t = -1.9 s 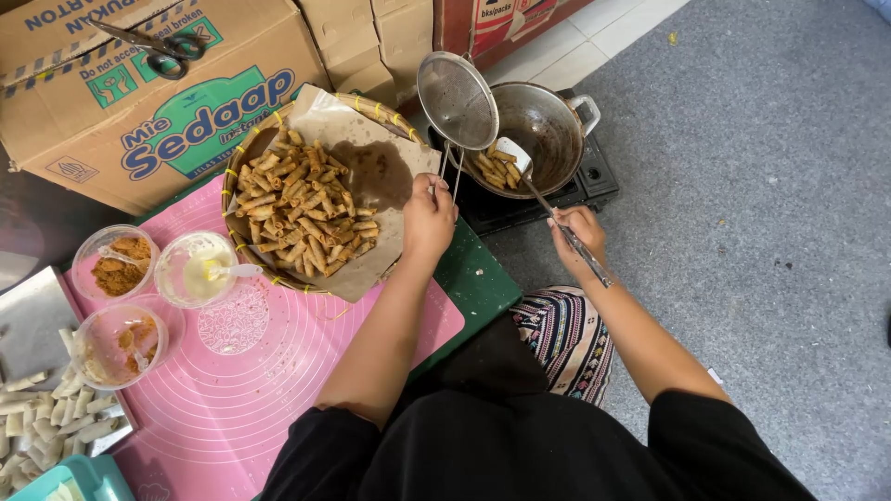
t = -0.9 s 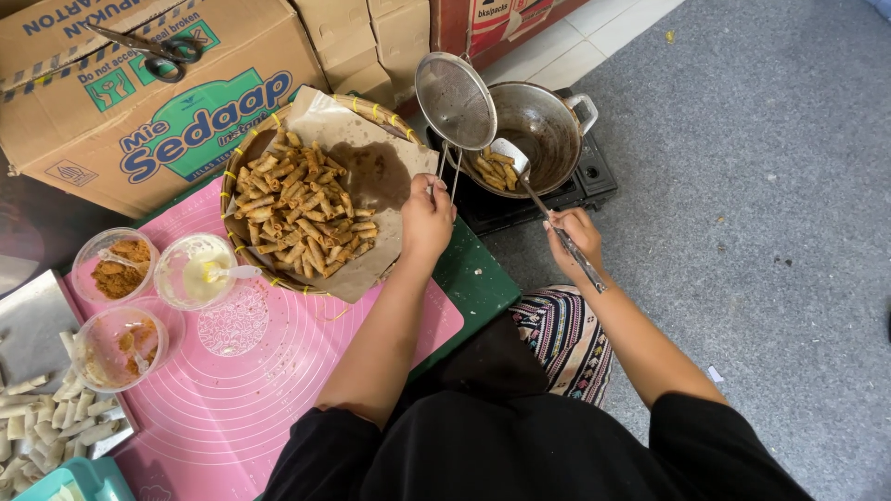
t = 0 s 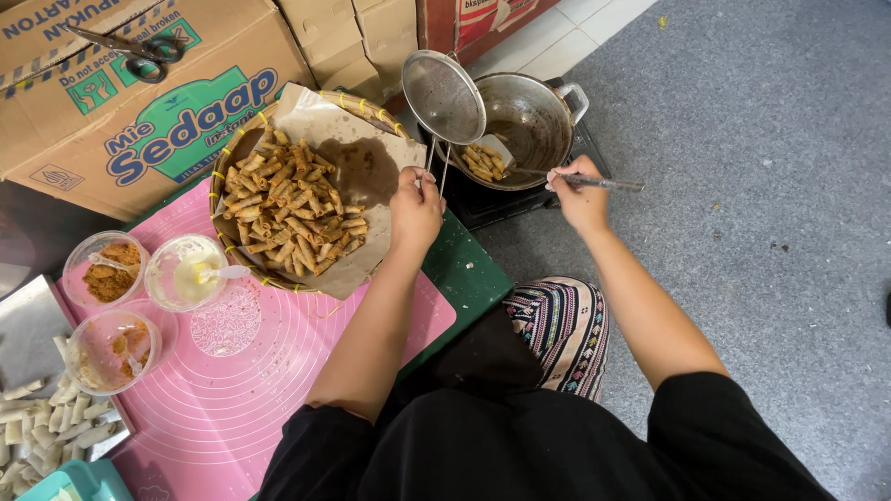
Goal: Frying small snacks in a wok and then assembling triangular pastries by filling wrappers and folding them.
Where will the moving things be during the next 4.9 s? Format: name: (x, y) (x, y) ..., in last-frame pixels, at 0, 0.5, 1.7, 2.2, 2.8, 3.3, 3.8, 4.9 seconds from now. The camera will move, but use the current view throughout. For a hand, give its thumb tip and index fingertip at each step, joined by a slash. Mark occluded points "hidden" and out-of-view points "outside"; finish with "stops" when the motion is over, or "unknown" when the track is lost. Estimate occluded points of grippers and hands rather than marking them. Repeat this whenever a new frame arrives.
metal mesh strainer: (443, 97) (453, 101) (492, 101) (476, 97) (474, 97) stops
long-handled metal spatula: (548, 173) (587, 151) (562, 139) (592, 135) (550, 166) (550, 177) (554, 186) (539, 201)
small batch of golden fried rolls: (483, 163) (511, 150) (489, 113) (475, 109) stops
left hand: (428, 178)/(430, 181) (440, 177)/(439, 178) (463, 182)/(468, 182) (451, 182)/(456, 185) (444, 183)/(449, 185) stops
right hand: (552, 174)/(560, 174) (590, 147)/(599, 147) (565, 159)/(567, 171) (591, 144)/(594, 154) (554, 166)/(560, 170) (549, 176)/(557, 178) (557, 190)/(568, 193) (540, 207)/(546, 213)

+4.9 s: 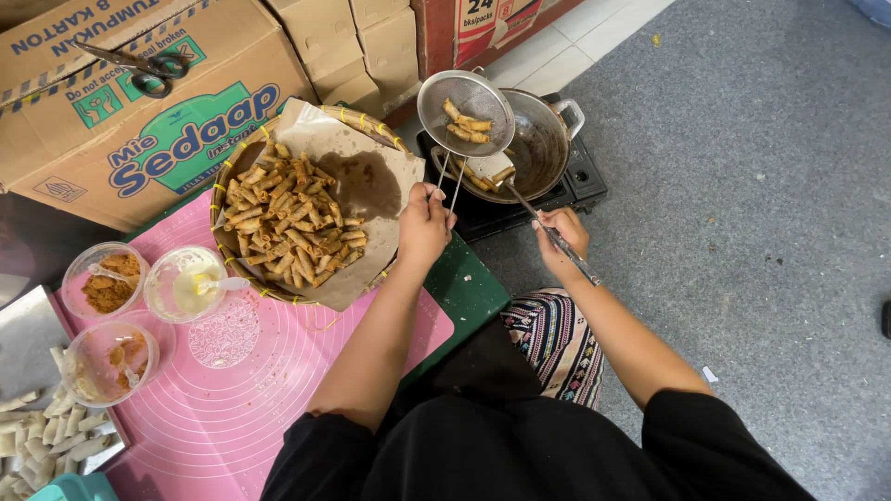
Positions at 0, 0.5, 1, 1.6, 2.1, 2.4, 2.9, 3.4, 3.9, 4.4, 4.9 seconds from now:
long-handled metal spatula: (535, 214) (537, 206) (557, 177) (622, 134) (570, 140) (584, 146) (561, 170) (551, 184) (550, 205) (553, 211) (556, 203)
small batch of golden fried rolls: (466, 124) (467, 125) (460, 126) (452, 131) (482, 137) stops
right hand: (536, 220)/(542, 226) (545, 210)/(551, 213) (560, 174)/(570, 173) (624, 129)/(636, 125) (566, 149)/(570, 156) (581, 149)/(589, 149) (561, 168)/(569, 168) (552, 181)/(561, 181) (551, 210)/(556, 215) (555, 217)/(560, 223) (558, 207)/(564, 210)

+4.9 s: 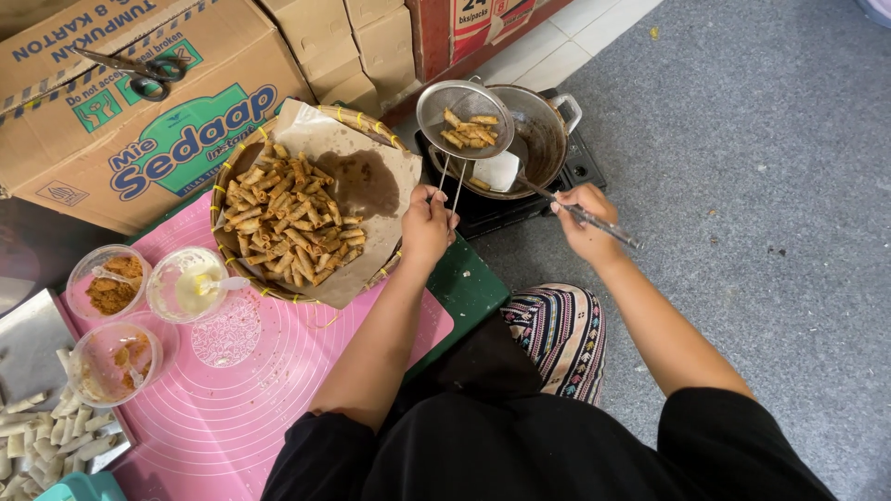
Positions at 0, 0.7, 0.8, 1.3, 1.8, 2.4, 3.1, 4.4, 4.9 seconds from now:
metal mesh strainer: (465, 120) (452, 115) (453, 115) (489, 124) (496, 111) (526, 85) (519, 86) (510, 96) (481, 98)
long-handled metal spatula: (551, 198) (592, 153) (610, 140) (573, 132) (581, 139) (574, 152) (571, 165) (554, 181) (598, 164)
small batch of golden fried rolls: (469, 131) (454, 125) (455, 125) (492, 132) (497, 124) (528, 99) (522, 100) (514, 109) (483, 110)
left hand: (435, 195)/(444, 199) (435, 195)/(439, 198) (438, 196)/(442, 199) (458, 202)/(464, 205) (457, 185)/(465, 190) (470, 153)/(484, 160) (468, 153)/(483, 161) (464, 164)/(479, 171) (448, 174)/(457, 178)
right hand: (553, 202)/(559, 204) (596, 146)/(606, 145) (611, 134)/(623, 132) (573, 141)/(573, 147) (580, 149)/(584, 156) (574, 163)/(573, 177) (574, 181)/(573, 196) (559, 193)/(557, 205) (605, 181)/(596, 193)

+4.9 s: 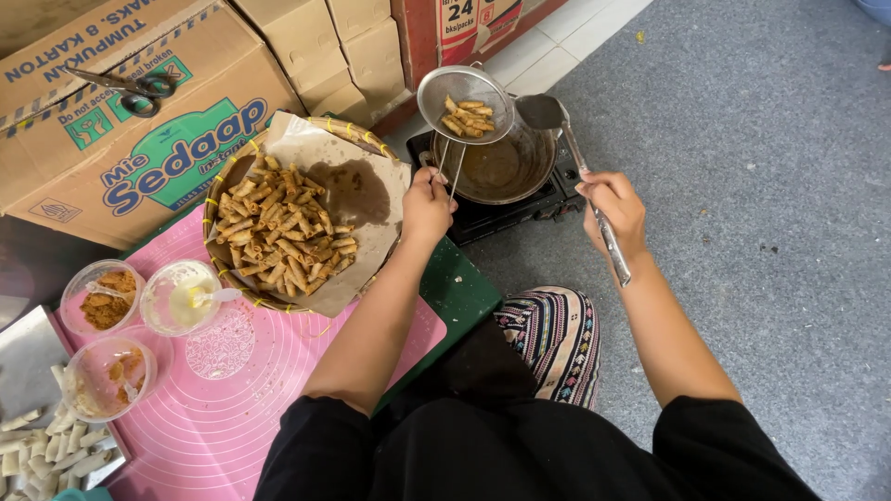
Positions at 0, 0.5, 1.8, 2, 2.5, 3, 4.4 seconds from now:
metal mesh strainer: (465, 106) (489, 118) (477, 96) (483, 99) (511, 104) (518, 106) (500, 108)
long-handled metal spatula: (581, 167) (552, 161) (548, 177) (536, 186) (559, 176) stops
small batch of golden fried rolls: (468, 117) (487, 131) (479, 110) (484, 114) (514, 119) (522, 121) (503, 122)
left hand: (435, 181)/(444, 185) (450, 193)/(457, 195) (445, 172)/(454, 176) (447, 169)/(457, 175) (457, 168)/(471, 175) stops
right hand: (588, 183)/(580, 196) (554, 172)/(552, 186) (550, 193)/(546, 203) (540, 203)/(537, 215) (560, 179)/(570, 187) (566, 191)/(575, 200) (564, 194)/(561, 206)

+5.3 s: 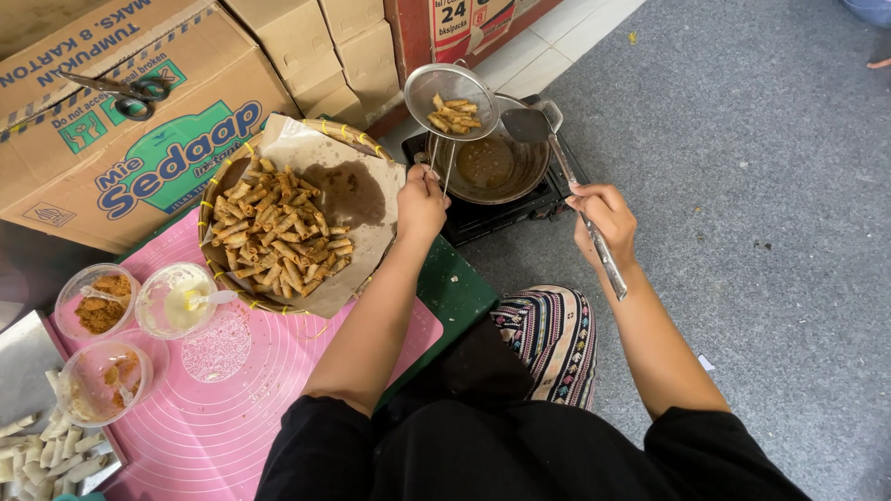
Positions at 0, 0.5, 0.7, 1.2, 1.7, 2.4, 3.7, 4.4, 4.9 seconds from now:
metal mesh strainer: (451, 103) (444, 99) (455, 105) (469, 103) (486, 102) (509, 106) (445, 66) (420, 99) (333, 143)
long-handled metal spatula: (572, 182) (559, 184) (556, 169) (554, 173) (571, 164) (552, 185) (549, 191) (549, 193) (537, 176)
small batch of golden fried rolls: (454, 116) (450, 111) (460, 117) (474, 115) (490, 116) (514, 121) (452, 80) (429, 113) (344, 152)
left hand: (428, 175)/(435, 181) (414, 178)/(425, 181) (427, 179)/(438, 184) (435, 178)/(448, 183) (440, 173)/(454, 179) (453, 170)/(468, 177) (402, 159)/(415, 163) (380, 190)/(391, 191) (332, 241)/(344, 239)
right hand: (577, 195)/(570, 209) (563, 196)/(559, 207) (562, 181)/(555, 193) (560, 186)/(551, 197) (573, 168)/(577, 181) (552, 187)/(558, 199) (550, 201)/(545, 208) (553, 202)/(548, 212) (538, 183)/(543, 200)

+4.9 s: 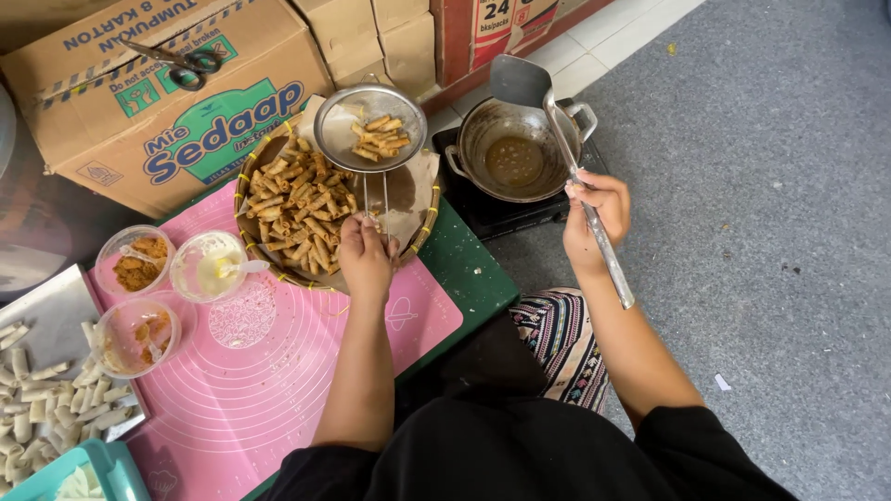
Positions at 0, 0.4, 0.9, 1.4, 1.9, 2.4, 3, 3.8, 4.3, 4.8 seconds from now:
metal mesh strainer: (370, 128) (367, 153) stops
long-handled metal spatula: (574, 173) (534, 180) (559, 186) (584, 180) (310, 215) outside outside (14, 355) (22, 364) (34, 343)
small batch of golden fried rolls: (380, 138) (375, 162) stops
left hand: (363, 223)/(374, 221) (403, 236)/(399, 234) (398, 262)/(388, 256) (234, 405)/(262, 350) outside outside (22, 445)/outside (50, 425)/(14, 417) (42, 413)/(17, 400) (24, 403)/(4, 397)
right hand: (574, 180)/(577, 197) (534, 188)/(539, 204) (560, 196)/(557, 208) (594, 180)/(602, 193) (322, 209)/(350, 209) outside outside (7, 357)/(11, 354) (22, 356)/(19, 356) (27, 338)/(31, 333)

